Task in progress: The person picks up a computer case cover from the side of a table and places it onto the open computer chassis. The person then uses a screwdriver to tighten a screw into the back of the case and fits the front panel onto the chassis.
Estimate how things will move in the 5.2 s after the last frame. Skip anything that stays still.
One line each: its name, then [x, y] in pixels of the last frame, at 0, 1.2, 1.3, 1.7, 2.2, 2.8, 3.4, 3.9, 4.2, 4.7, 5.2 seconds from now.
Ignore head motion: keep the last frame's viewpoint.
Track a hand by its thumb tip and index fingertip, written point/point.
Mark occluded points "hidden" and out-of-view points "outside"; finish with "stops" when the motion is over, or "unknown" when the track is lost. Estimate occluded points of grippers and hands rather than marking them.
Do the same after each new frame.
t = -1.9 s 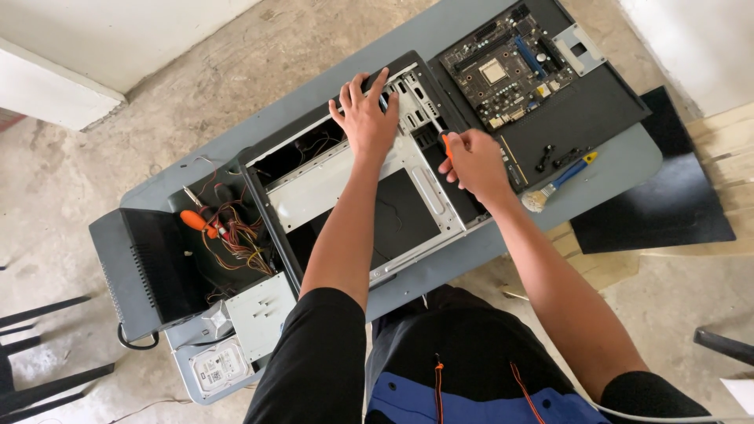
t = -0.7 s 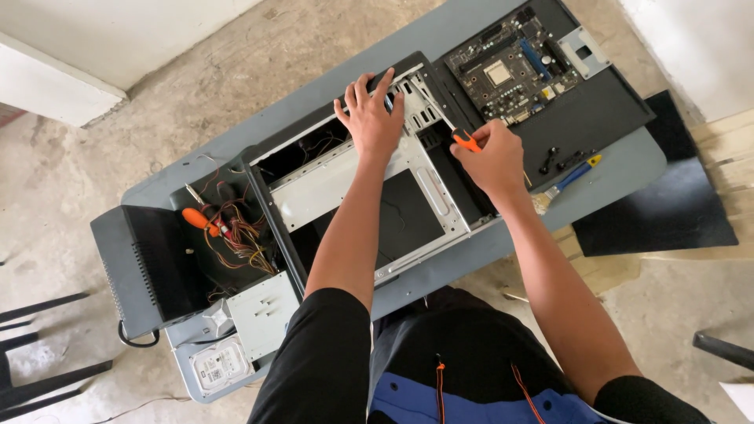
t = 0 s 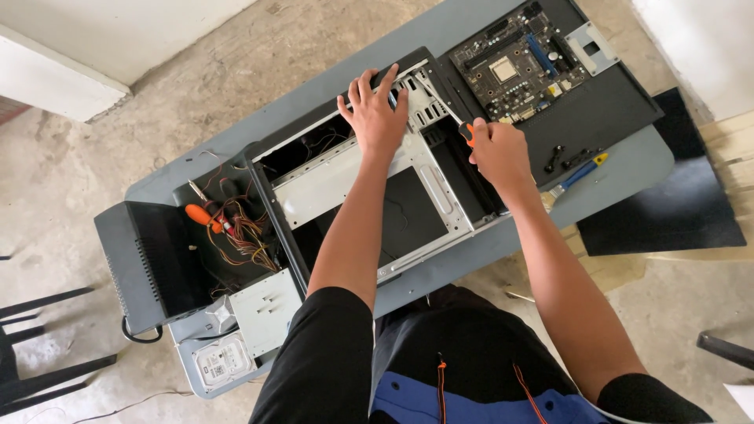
right hand: [478, 120]/[480, 157] [466, 128]/[469, 167] [461, 126]/[470, 144] [468, 127]/[460, 154] [454, 127]/[466, 134] [451, 142]/[460, 146] [469, 128]/[459, 157] [464, 128]/[451, 155] [457, 135]/[464, 149] [452, 138]/[467, 164] [458, 132]/[446, 153]

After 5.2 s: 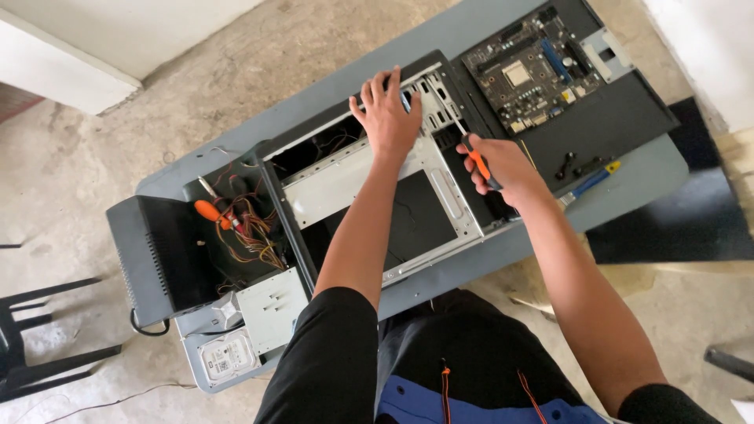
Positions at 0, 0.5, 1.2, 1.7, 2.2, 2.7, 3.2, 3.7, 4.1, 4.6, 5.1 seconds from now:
orange and black long screwdriver: [468, 144] [452, 194] [447, 194] [445, 196] [442, 196] [422, 288] [434, 292] [442, 286] [434, 277] [415, 198] [409, 187]
left hand: [416, 93]/[397, 69] [280, 192]/[272, 180] [250, 359]/[246, 356] [298, 340]/[294, 342] [341, 369]/[346, 363] [285, 245]/[290, 227] [331, 234]/[338, 218] [340, 222]/[348, 212] [347, 209]/[351, 200] [334, 148]/[327, 140] [353, 140]/[328, 109]
right hand: [470, 135]/[457, 155] [446, 200]/[450, 192] [441, 200]/[448, 193] [438, 204]/[447, 195] [440, 206]/[443, 197] [426, 308]/[416, 275] [439, 309]/[429, 280] [442, 299]/[442, 273] [442, 291]/[439, 310] [414, 209]/[412, 201] [407, 195]/[408, 179]

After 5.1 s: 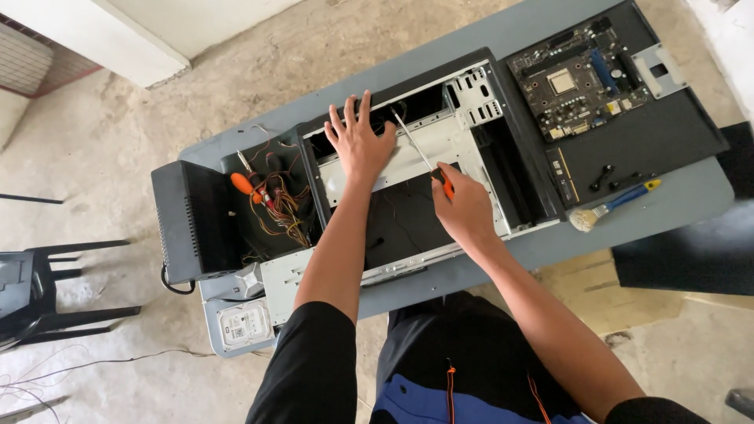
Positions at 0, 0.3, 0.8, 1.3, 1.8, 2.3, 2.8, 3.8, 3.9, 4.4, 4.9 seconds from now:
orange and black long screwdriver: [438, 175] [437, 171] [434, 169] [433, 168] [423, 177] stops
left hand: [388, 127]/[367, 94] [392, 119]/[368, 95] [393, 118]/[369, 95] [395, 117]/[369, 95] [396, 115]/[369, 95] [404, 116]/[370, 95] [409, 117]/[368, 95] [411, 118]/[369, 96] stops
right hand: [436, 182]/[438, 169] [435, 178]/[438, 167] [433, 175]/[434, 165] [431, 176]/[433, 166] [434, 173]/[420, 182] [431, 175]/[422, 190] [437, 184]/[433, 194] [425, 184]/[425, 190] stops

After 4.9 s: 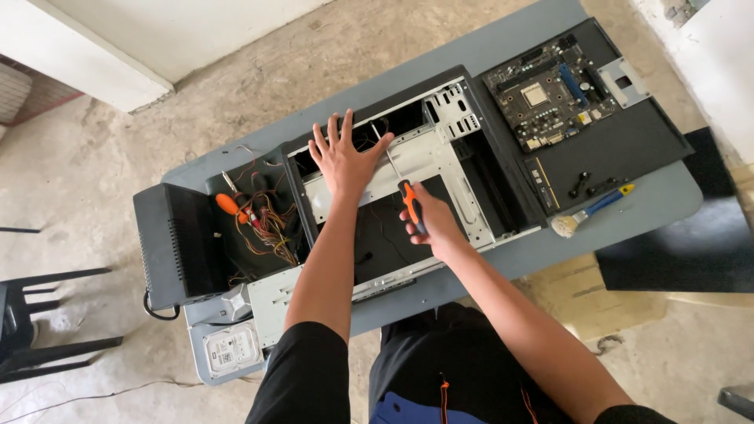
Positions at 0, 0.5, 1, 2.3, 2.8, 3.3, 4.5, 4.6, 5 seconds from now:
orange and black long screwdriver: [405, 188] [402, 189] [406, 188] [401, 190] [400, 190] [399, 192] [406, 216] [403, 221] [397, 225]
left hand: [394, 136]/[350, 112] [391, 137]/[347, 114] [390, 137]/[346, 113] [389, 136]/[347, 113] [388, 137]/[347, 114] [389, 137]/[348, 114] [260, 348]/[253, 341] [263, 348]/[258, 342] [285, 359]/[280, 356]
right hand: [416, 184]/[404, 203] [391, 203]/[413, 199] [398, 197]/[410, 202] [409, 188]/[395, 201] [408, 189]/[394, 200] [401, 188]/[391, 201] [401, 229]/[404, 207] [398, 233]/[401, 214] [393, 239]/[399, 216]

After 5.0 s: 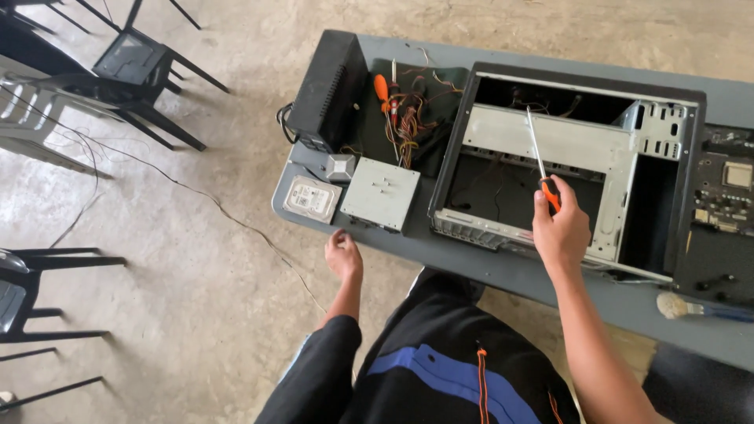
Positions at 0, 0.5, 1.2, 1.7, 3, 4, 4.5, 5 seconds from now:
orange and black long screwdriver: [547, 186] [547, 186] [547, 189] [525, 233] [530, 265] [518, 271] [518, 245] [537, 186]
left hand: [347, 236]/[344, 231] [354, 223]/[349, 220] [339, 257]/[339, 259] [439, 154]/[440, 159] [444, 178]/[446, 182] [464, 181]/[469, 187] [494, 150]/[495, 153] [495, 164]/[470, 129]
right hand: [537, 194]/[552, 181] [538, 194]/[551, 183] [541, 196]/[553, 182] [518, 252]/[526, 225] [526, 277]/[531, 254] [509, 281]/[520, 260] [524, 252]/[506, 241] [535, 194]/[530, 186]

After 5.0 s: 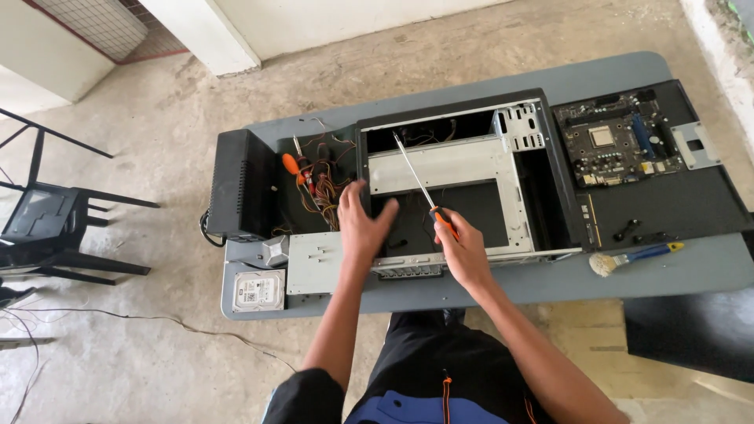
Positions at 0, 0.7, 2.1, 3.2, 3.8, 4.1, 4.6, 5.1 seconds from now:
orange and black long screwdriver: [437, 213] [436, 186] [411, 176] [403, 184] [404, 199] stops
open computer chassis: [462, 183] [476, 177] [477, 178] [478, 178] [471, 182] [473, 186] stops
left hand: [398, 206]/[365, 183] [423, 264]/[410, 244] [430, 267]/[415, 246] [431, 273]/[419, 252] [419, 294]/[414, 266] [354, 149]/[357, 136] [355, 132]/[370, 131] [357, 133]/[371, 130]
right hand: [437, 222]/[433, 214] [433, 199]/[438, 188] [412, 186]/[418, 178] [402, 194]/[406, 188] [398, 205]/[408, 197] [398, 212]/[412, 203] [403, 207]/[409, 207] [404, 203]/[404, 215]

